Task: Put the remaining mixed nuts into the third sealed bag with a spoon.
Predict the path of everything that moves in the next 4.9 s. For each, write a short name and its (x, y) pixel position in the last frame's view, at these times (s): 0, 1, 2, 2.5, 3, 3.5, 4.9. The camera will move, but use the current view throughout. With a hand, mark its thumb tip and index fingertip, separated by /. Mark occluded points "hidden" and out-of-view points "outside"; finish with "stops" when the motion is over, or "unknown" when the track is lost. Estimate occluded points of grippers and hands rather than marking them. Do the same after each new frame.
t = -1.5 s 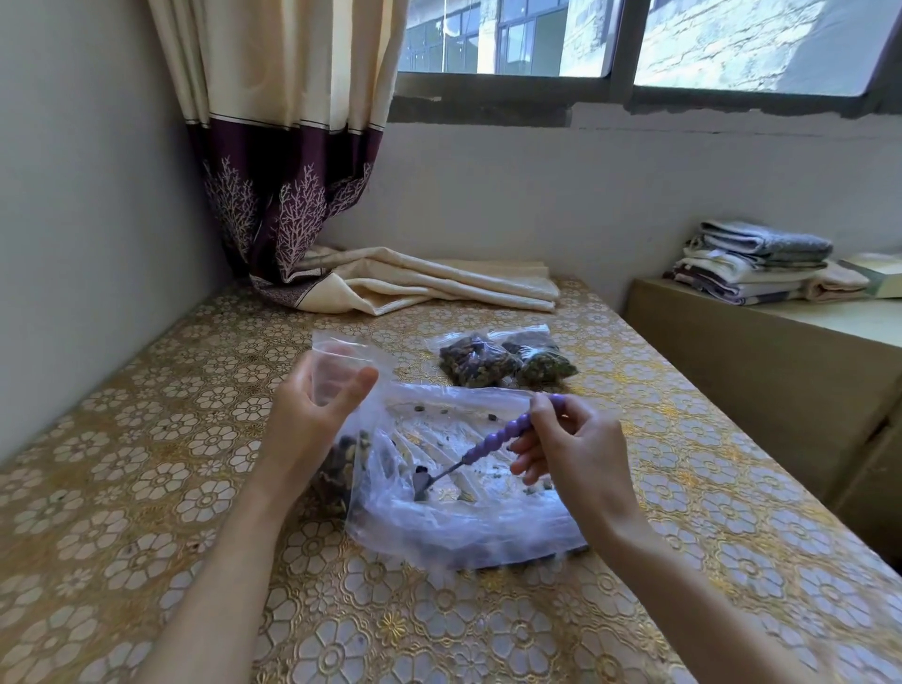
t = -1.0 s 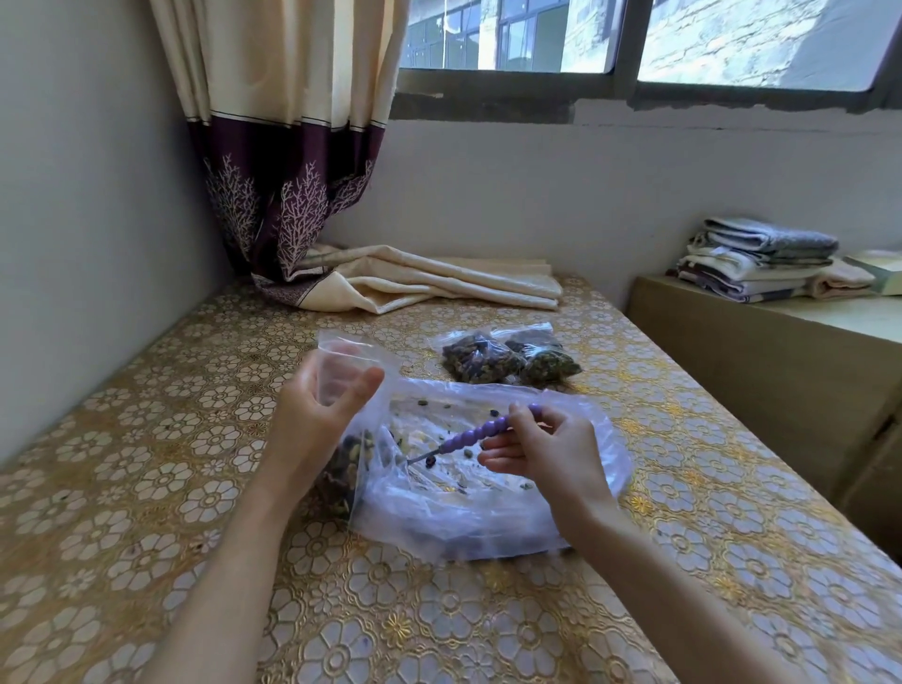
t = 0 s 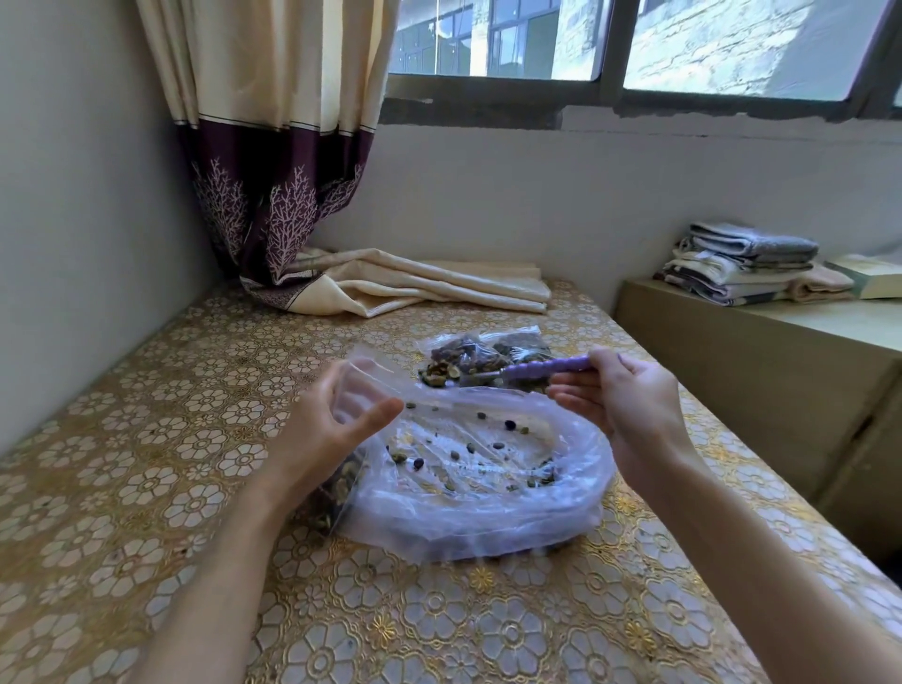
metal spoon with purple handle: (513, 372) (507, 423) (427, 423) (451, 418) (493, 377) (444, 376) (419, 409)
small clear zip bag of mixed nuts: (350, 448) (307, 425) (314, 425) (331, 430) (351, 436) (345, 440) (308, 421)
left hand: (402, 410)/(384, 357) (335, 374)/(324, 358) (351, 372)/(321, 337) (376, 387)/(341, 347) (407, 426)/(368, 364) (404, 417)/(354, 361) (333, 375)/(302, 358)
right hand: (587, 349)/(563, 365) (564, 370)/(549, 398) (474, 396)/(451, 418) (502, 392)/(480, 412) (559, 359)/(529, 376) (502, 369)/(488, 367) (451, 381)/(436, 406)

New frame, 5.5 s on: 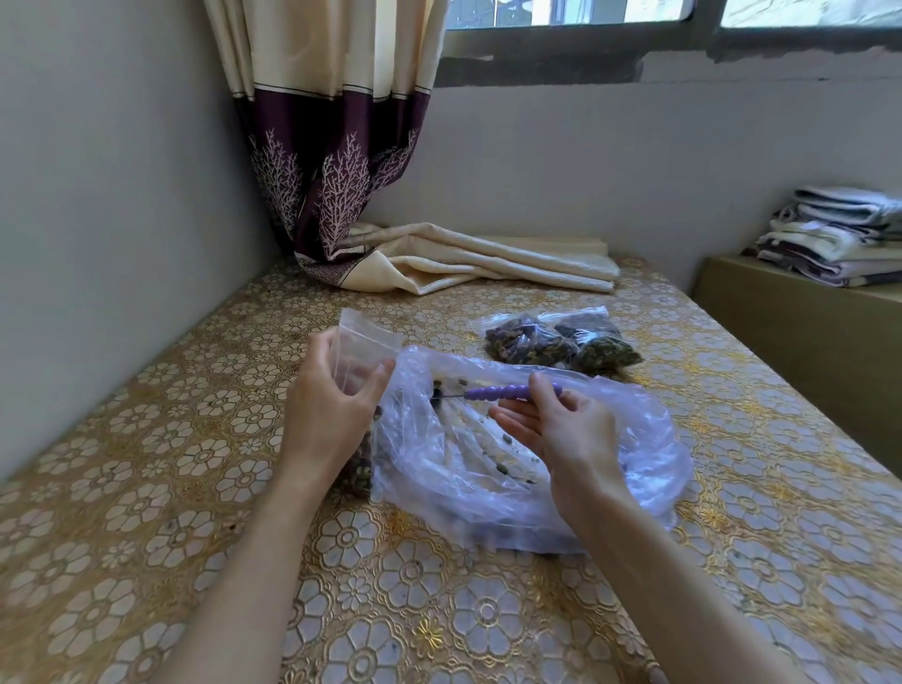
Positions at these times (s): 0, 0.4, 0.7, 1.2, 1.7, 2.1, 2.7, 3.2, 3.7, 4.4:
metal spoon with purple handle: (489, 394) (504, 388) (542, 364) (502, 360) (545, 342) (535, 382) (452, 423) (501, 394) (460, 410) (501, 395)
small clear zip bag of mixed nuts: (361, 402) (364, 403) (388, 417) (388, 417) (381, 415) (350, 399) (350, 389) (354, 388) (350, 389) (366, 402)
left hand: (393, 355)/(358, 331) (399, 359)/(360, 331) (433, 385)/(401, 337) (440, 385)/(405, 343) (433, 378)/(397, 345) (382, 346)/(360, 329) (380, 334)/(361, 318) (384, 337)/(362, 319) (379, 333)/(363, 317) (405, 357)/(380, 339)
right hand: (532, 371)/(501, 393) (552, 378)/(528, 391) (600, 353)/(575, 366) (572, 350)/(553, 356) (635, 338)/(610, 342) (597, 354)/(579, 375) (492, 428)/(472, 413) (543, 376)/(526, 394) (501, 383)/(479, 407) (563, 378)/(539, 395)

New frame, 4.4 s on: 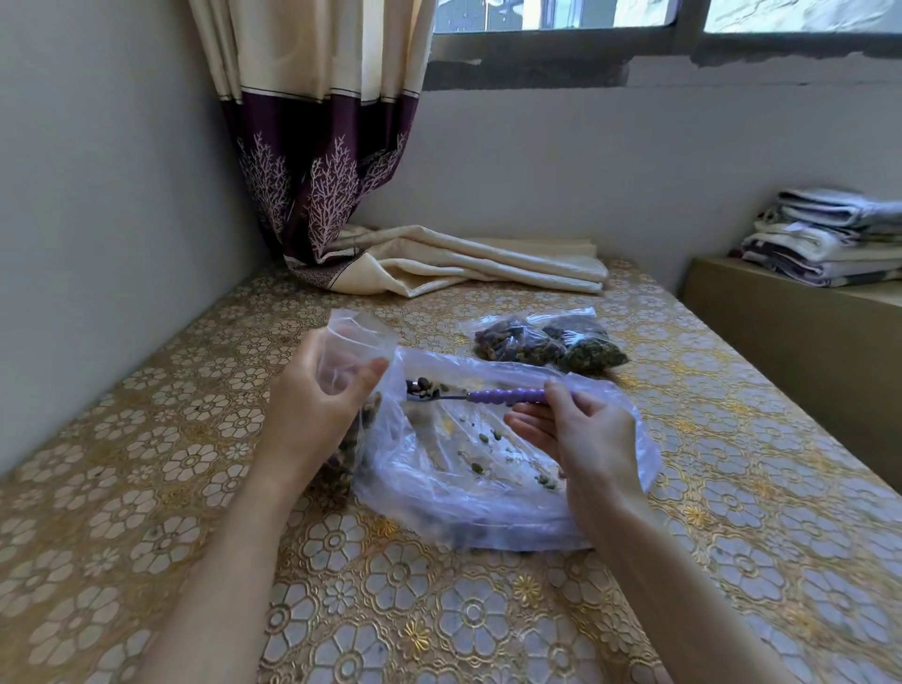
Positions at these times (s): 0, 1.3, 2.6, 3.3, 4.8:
metal spoon with purple handle: (488, 396) (518, 387) (493, 414) (457, 425) (474, 412)
small clear zip bag of mixed nuts: (352, 405) (340, 405) (319, 386) (324, 386) (334, 394)
left hand: (391, 359)/(367, 342) (373, 346)/(353, 330) (340, 323)/(324, 312) (347, 324)/(331, 314) (362, 335)/(341, 316)
right hand: (549, 379)/(525, 396) (575, 350)/(557, 376) (543, 362)/(530, 388) (510, 385)/(488, 416) (527, 405)/(509, 413)

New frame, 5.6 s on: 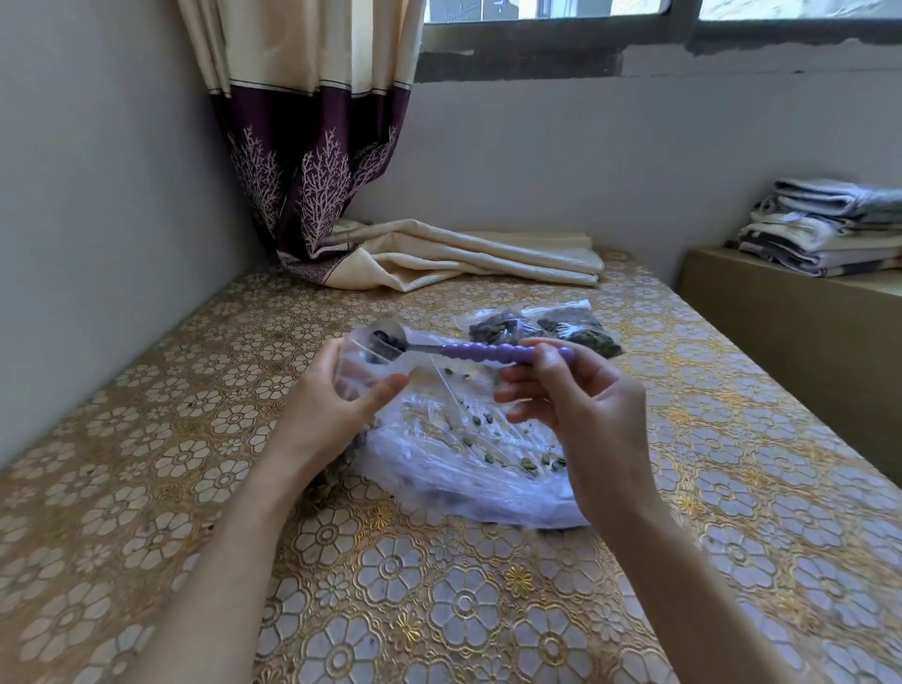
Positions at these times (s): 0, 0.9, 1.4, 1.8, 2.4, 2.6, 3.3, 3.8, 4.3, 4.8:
metal spoon with purple handle: (469, 351) (571, 359) (565, 354) (549, 387) (568, 430) (554, 450) (567, 397) (524, 279) (435, 274) (548, 330)
left hand: (409, 377)/(374, 341) (404, 369)/(378, 340) (409, 373)/(382, 344) (407, 374)/(382, 342) (410, 373)/(385, 342) (409, 373)/(384, 345) (408, 366)/(388, 331) (420, 384)/(405, 339) (408, 374)/(394, 333) (403, 373)/(387, 333)
right hand: (537, 346)/(510, 351) (640, 318)/(615, 325) (585, 280)/(561, 296) (529, 311)/(513, 337) (563, 358)/(565, 389) (547, 375)/(549, 408) (604, 328)/(596, 355) (592, 205)/(570, 236) (483, 191)/(472, 210) (601, 240)/(582, 261)

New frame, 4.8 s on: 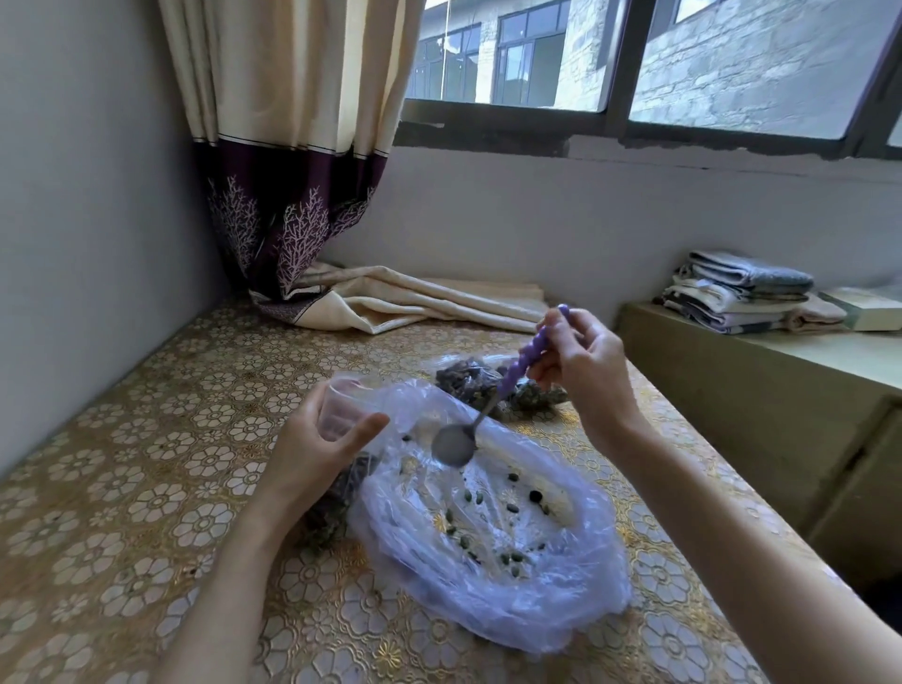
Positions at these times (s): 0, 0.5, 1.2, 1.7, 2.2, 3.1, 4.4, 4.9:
metal spoon with purple handle: (509, 382) (452, 460) (529, 464) (520, 497) (496, 485) (475, 475) (413, 341) (499, 408)
left hand: (389, 420)/(368, 379) (386, 417)/(364, 377) (387, 417)/(364, 383) (390, 416)/(366, 380) (393, 417)/(368, 381) (392, 417)/(369, 375) (389, 412)/(359, 369) (368, 399)/(346, 370)
right hand: (551, 312)/(537, 328) (480, 388)/(474, 403) (553, 381)/(543, 403) (548, 418)/(543, 444) (521, 415)/(515, 444) (519, 433)/(506, 449) (464, 285)/(455, 301) (551, 336)/(540, 355)

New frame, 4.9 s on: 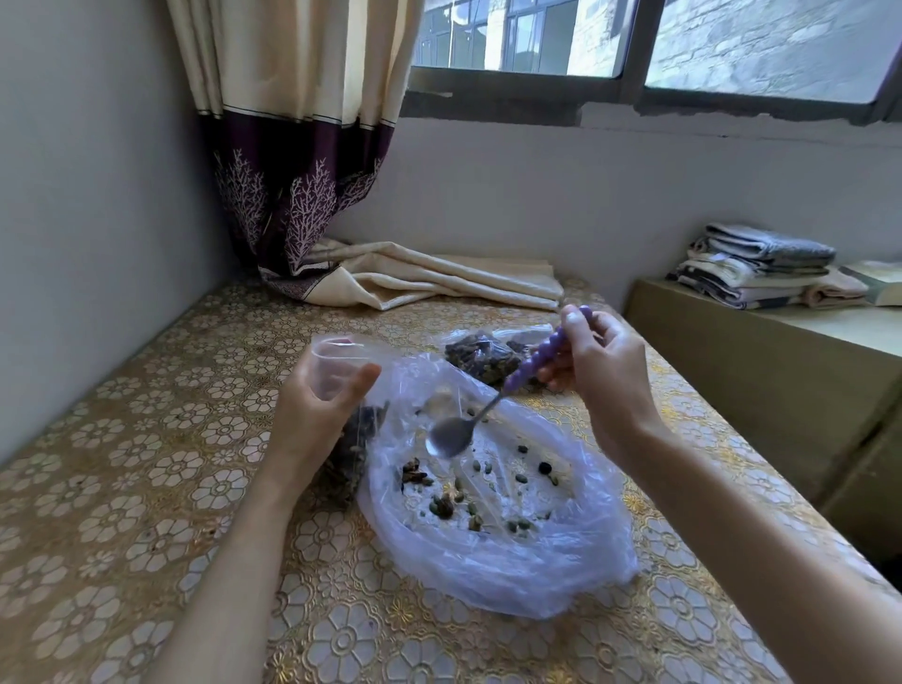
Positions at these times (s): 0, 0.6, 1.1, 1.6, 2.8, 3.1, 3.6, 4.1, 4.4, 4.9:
metal spoon with purple handle: (513, 381) (526, 445) (465, 442) (473, 420) (501, 412) (505, 363) (454, 343) (526, 358) (562, 399) (557, 429)
small clear zip bag of mixed nuts: (348, 420) (347, 418) (350, 415) (349, 414) (354, 416) (369, 420) stops
left hand: (382, 369)/(360, 344) (373, 364)/(352, 348) (375, 363)/(349, 342) (374, 364)/(350, 344) (380, 369)/(356, 344) (399, 392)/(368, 350) (407, 398)/(373, 351) (409, 416)/(372, 357) (406, 414)/(379, 361) (402, 412)/(381, 365)
right hand: (567, 308)/(555, 327) (565, 373)/(558, 390) (506, 381)/(507, 398) (514, 388)/(514, 395) (554, 397)/(539, 401) (569, 350)/(560, 357) (513, 320)/(503, 319) (587, 326)/(580, 325) (573, 329)/(562, 329) (532, 367)/(535, 376)

